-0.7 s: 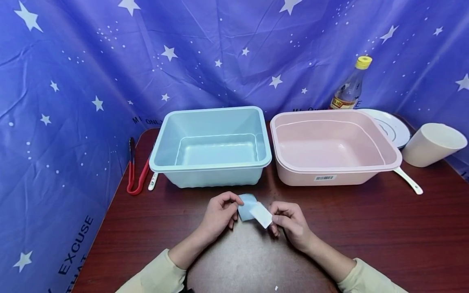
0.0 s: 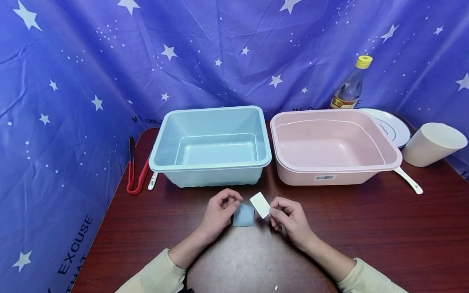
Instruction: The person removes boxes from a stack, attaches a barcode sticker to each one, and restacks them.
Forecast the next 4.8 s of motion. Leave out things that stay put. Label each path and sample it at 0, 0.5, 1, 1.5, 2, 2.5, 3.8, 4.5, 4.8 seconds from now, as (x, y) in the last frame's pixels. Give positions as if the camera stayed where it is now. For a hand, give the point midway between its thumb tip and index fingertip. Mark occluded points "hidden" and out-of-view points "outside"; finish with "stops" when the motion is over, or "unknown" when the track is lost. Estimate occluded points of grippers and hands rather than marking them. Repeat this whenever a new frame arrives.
white barcode sticker: (260, 205) (256, 204) (259, 204) (255, 206) (254, 202) (243, 190) (237, 179) (235, 176) (234, 175)
left hand: (244, 203) (252, 212) (256, 214) (251, 208) (249, 204) (237, 191) (236, 188) (231, 186) (229, 185)
right hand: (274, 215) (268, 213) (262, 216) (266, 207) (268, 206) (255, 194) (248, 187) (251, 183) (247, 188)

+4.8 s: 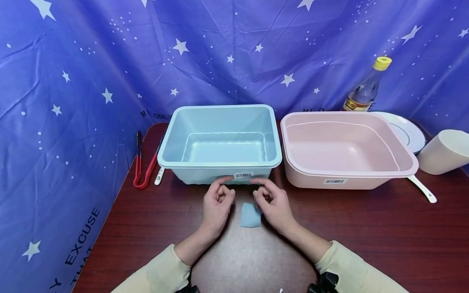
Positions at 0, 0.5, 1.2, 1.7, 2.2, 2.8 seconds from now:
left hand: (237, 185) (239, 184) (241, 190) (270, 189) (299, 186) (299, 175)
right hand: (255, 189) (256, 183) (268, 190) (305, 186) (366, 184) (443, 173)

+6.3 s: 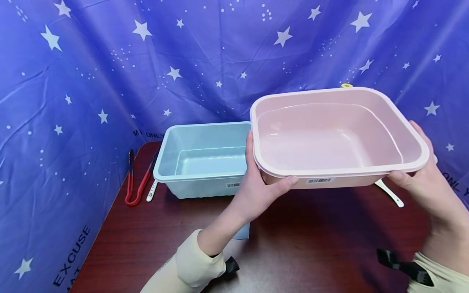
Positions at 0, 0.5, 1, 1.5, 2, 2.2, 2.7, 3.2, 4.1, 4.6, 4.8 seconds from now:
pink plastic tub: (336, 137) (311, 127) (290, 124) (265, 121) (237, 120) (229, 119) (219, 123) (215, 126) (211, 132) (211, 138) (211, 141)
left hand: (275, 151) (250, 136) (231, 133) (208, 129) (182, 128) (173, 128) (165, 128) (164, 132) (168, 138) (171, 147) (171, 151)
right hand: (406, 148) (375, 134) (351, 129) (323, 123) (295, 120) (285, 119) (276, 124) (270, 127) (259, 134) (255, 140) (254, 144)

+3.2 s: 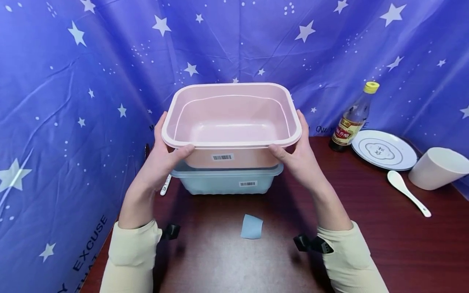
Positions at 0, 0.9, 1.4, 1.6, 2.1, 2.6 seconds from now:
pink plastic tub: (232, 124) (227, 130) (227, 136) (227, 139) (227, 144) hidden
left hand: (181, 128) (184, 135) (187, 144) (186, 148) (188, 152) unknown
right hand: (289, 127) (276, 133) (272, 139) (270, 143) (269, 150) unknown

